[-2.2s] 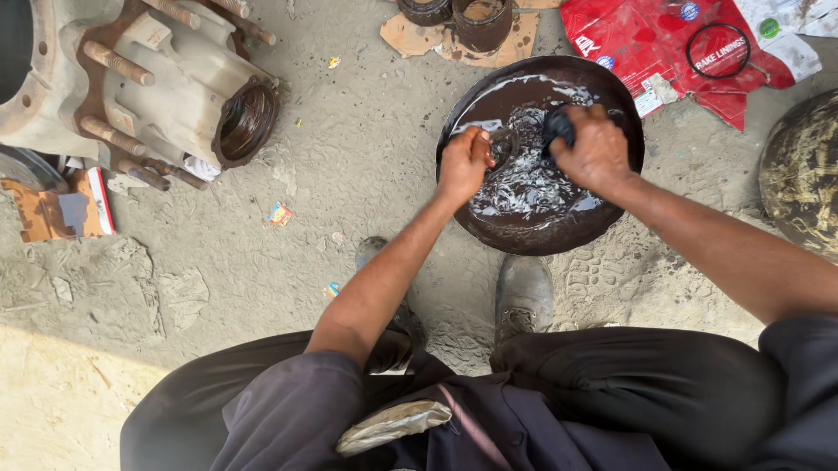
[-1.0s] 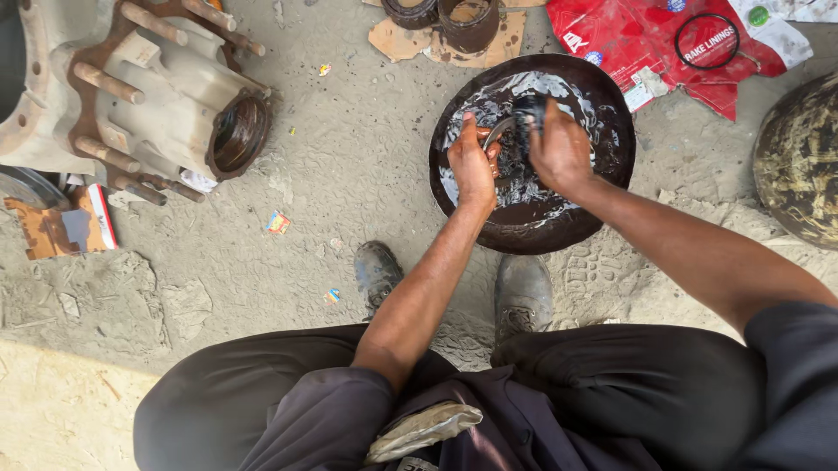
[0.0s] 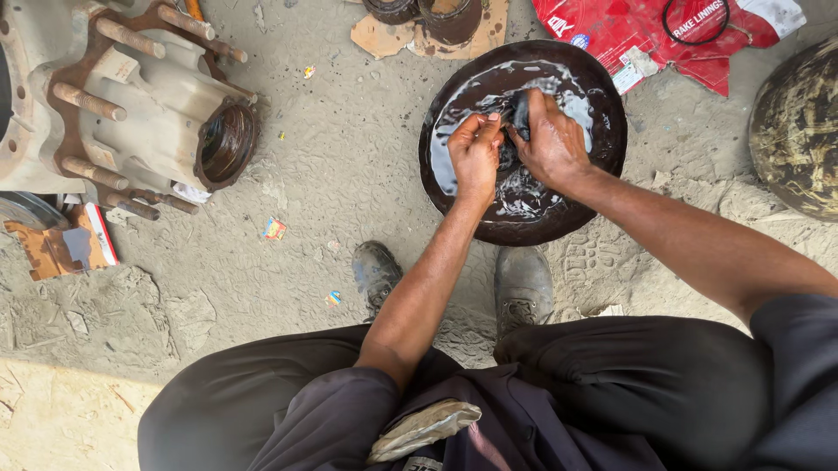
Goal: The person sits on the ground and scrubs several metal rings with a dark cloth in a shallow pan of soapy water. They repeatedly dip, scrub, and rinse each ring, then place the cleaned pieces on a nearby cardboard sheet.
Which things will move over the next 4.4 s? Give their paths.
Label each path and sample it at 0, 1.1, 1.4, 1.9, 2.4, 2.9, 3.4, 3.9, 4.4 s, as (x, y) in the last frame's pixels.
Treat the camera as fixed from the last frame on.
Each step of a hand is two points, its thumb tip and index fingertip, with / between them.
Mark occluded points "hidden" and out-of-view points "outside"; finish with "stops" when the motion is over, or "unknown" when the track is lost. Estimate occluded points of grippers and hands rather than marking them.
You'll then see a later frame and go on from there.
dark wet cloth: (520, 118) (530, 124) (520, 127) (517, 173) (525, 155) (521, 159) (492, 127) (519, 142) (513, 154)
dark metal ring: (507, 137) (505, 138) (505, 148) (507, 133) (474, 139) (469, 133) (483, 132) (507, 139) (507, 131)
left hand: (495, 114)/(495, 135) (481, 104)/(494, 113) (505, 105)/(499, 126) (468, 115)/(478, 119) (470, 117)/(466, 106) (439, 111)/(474, 94) (472, 118)/(494, 117) (486, 114)/(509, 104) (494, 113)/(515, 99)
right hand: (512, 128)/(533, 102) (532, 143)/(544, 121) (529, 147)/(536, 121) (522, 149)/(525, 144) (521, 167)/(530, 136) (559, 174)/(526, 148) (500, 144)/(497, 105) (532, 152)/(515, 127) (514, 170)/(504, 141)

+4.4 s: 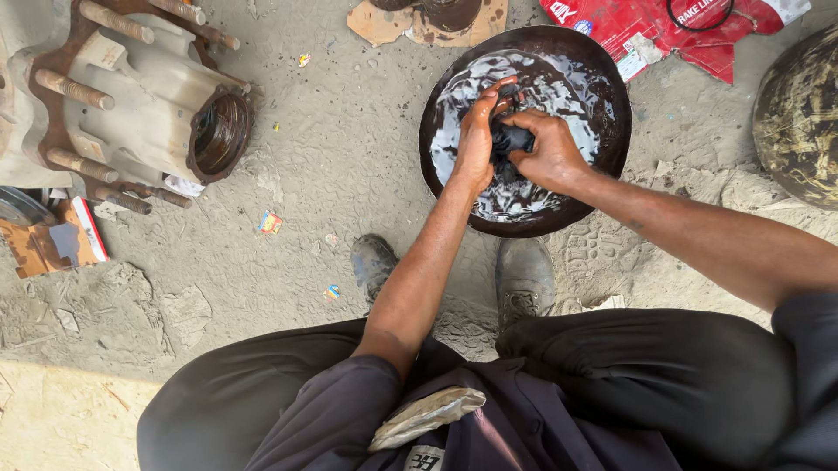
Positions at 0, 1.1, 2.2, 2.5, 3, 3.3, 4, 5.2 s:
dark wet cloth: (511, 139) (516, 137) (502, 129) (546, 108) (507, 122) (531, 145) (538, 163) (538, 163)
dark metal ring: (504, 115) (495, 110) (509, 120) (512, 123) (502, 112) (502, 108) (510, 100) (733, 1)
left hand: (491, 96)/(512, 81) (472, 90)/(498, 76) (476, 103)/(486, 94) (486, 117)/(492, 106) (485, 122)/(494, 98) (479, 107)/(480, 94) (470, 94)/(481, 88) (529, 138)/(517, 140)
right hand: (512, 156)/(501, 126) (511, 146)/(500, 127) (497, 150)/(497, 109) (544, 111)/(548, 86) (502, 142)/(492, 109) (536, 156)/(525, 128) (513, 151)/(509, 119) (713, 33)/(722, 22)

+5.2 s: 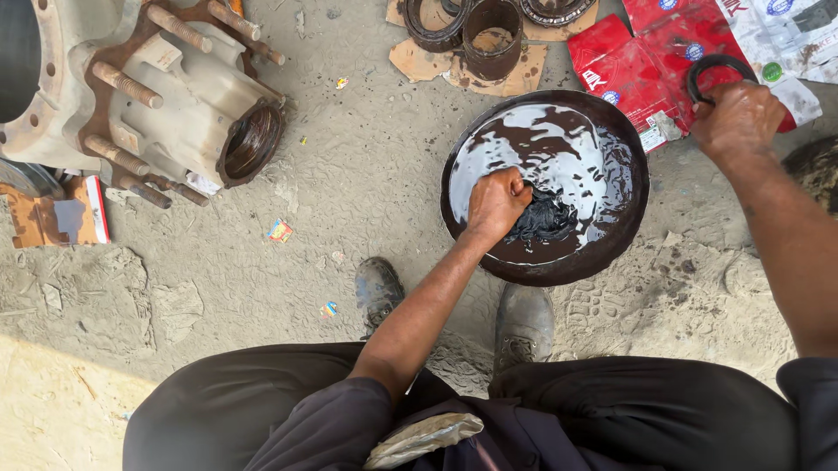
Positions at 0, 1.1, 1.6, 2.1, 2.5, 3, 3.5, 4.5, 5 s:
dark wet cloth: (540, 217) (547, 235) (556, 243) (541, 230) (538, 245) (529, 258) (519, 261) (544, 271) (568, 253)
dark metal ring: (721, 84) (737, 122) stops
metal ring with shiny face: hidden outside outside (535, 24) (519, 190) (489, 202) hidden hidden (560, 241)
left hand: (528, 193)/(516, 193) outside outside unknown
right hand: (703, 109)/(712, 101) (554, 264)/(540, 238) (554, 270)/(543, 249) (550, 248)/(535, 232) (518, 257)/(521, 215) (526, 245)/(538, 205) (526, 242)/(530, 205) (546, 240)/(559, 201) (556, 223)/(579, 203)

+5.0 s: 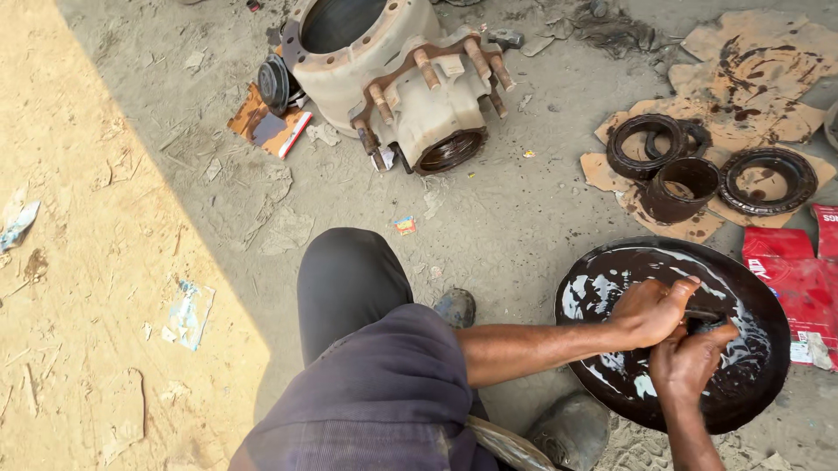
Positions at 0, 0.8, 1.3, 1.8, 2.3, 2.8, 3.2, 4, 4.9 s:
round dark shallow pan: (672, 335) (672, 335) (672, 335) (672, 335) (672, 335) (672, 335) (672, 335) (641, 335) (568, 270)
dark wet cloth: (700, 327) (707, 319) (694, 331) (702, 329) (650, 341) (628, 349) (645, 357) (543, 267) (543, 267)
metal ring with shiny face: (694, 318) (696, 319) (697, 320) (692, 321) (658, 315) (628, 315) (607, 306) (589, 315) (528, 272)
left hand: (691, 280)/(672, 327) (701, 293)/(678, 298) (675, 274)/(678, 300) (691, 282)/(680, 292) (621, 268)/(646, 294) (612, 272)/(650, 295) (599, 271)/(629, 283) (595, 287)/(605, 306) (520, 251)/(534, 253)
right hand: (682, 322)/(710, 315) (662, 338)/(694, 323) (693, 325)/(711, 320) (683, 334)/(712, 322) (661, 330)/(660, 325) (650, 337)/(658, 341) (646, 352)/(679, 342) (701, 414)/(700, 422) (626, 325)/(623, 334)

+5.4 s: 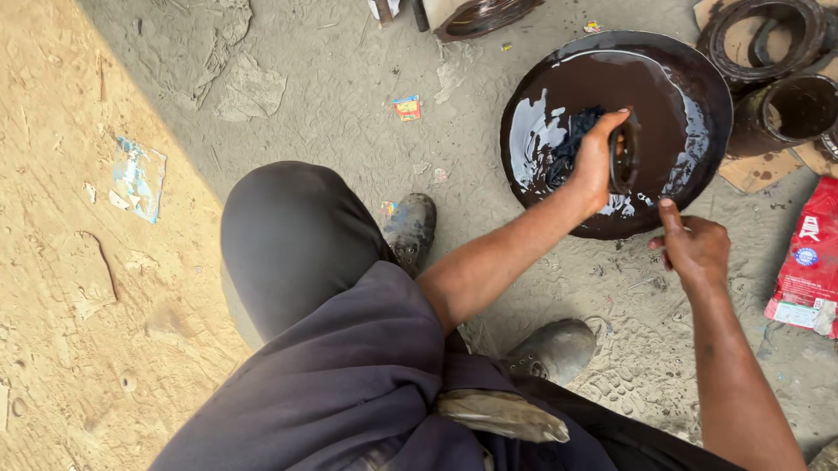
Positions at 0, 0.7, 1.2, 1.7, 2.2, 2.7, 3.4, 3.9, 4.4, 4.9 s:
round dark shallow pan: (615, 135) (693, 130) stops
dark wet cloth: (574, 144) (574, 144) (615, 156) (658, 169) (632, 114) (643, 123) (683, 81) (700, 155) (718, 92) (729, 90)
metal ring with shiny face: (623, 154) (680, 181) (680, 122) (640, 104) (593, 90) (617, 97) (655, 107) (681, 163) (676, 114) (689, 109)
left hand: (620, 114)/(634, 125) (666, 135)/(684, 129) (688, 72)/(699, 83) (615, 63)/(661, 66) (574, 47)/(605, 56) (626, 64)/(645, 76) (653, 59)/(678, 70) (667, 92)/(690, 92) (647, 55)/(651, 92) (689, 78)/(688, 86)
right hand: (666, 204)/(662, 236) (790, 203)/(810, 198) (778, 146)/(776, 127) (629, 192)/(649, 143) (624, 150)/(617, 109) (642, 125)/(647, 94) (685, 62)/(709, 37) (687, 166)/(691, 112) (703, 103)/(733, 59) (682, 161)/(711, 78)

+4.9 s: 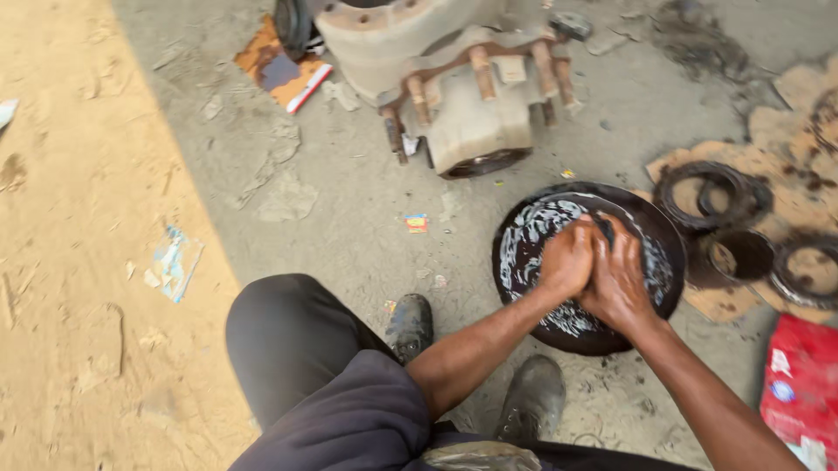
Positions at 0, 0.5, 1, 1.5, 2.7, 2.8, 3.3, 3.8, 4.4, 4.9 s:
dark wet cloth: (602, 232) (607, 245) (613, 237) (614, 311) (676, 269) (675, 264) (718, 297) (756, 352) (801, 313) hidden
metal ring with shiny face: (592, 244) (599, 241) (606, 238) (613, 309) (677, 258) (668, 248) (679, 265) (689, 281) hidden hidden
left hand: (584, 220)/(593, 227) (593, 221)/(599, 239) (578, 196)/(594, 218) (586, 278)/(596, 273) (665, 239)/(667, 248) (662, 237)/(653, 244) (739, 259)/(708, 265) (696, 286)/(680, 276) (733, 309)/(717, 301) (697, 279)/(680, 278)
right hand: (587, 283)/(596, 223) (604, 260)/(614, 231) (617, 244)/(628, 233) (624, 313)/(635, 304) (679, 264)/(677, 253) (670, 260)/(668, 251) (716, 291)/(703, 279) (770, 342)/(745, 317) (785, 331)/(766, 299) (712, 344)/(685, 294)

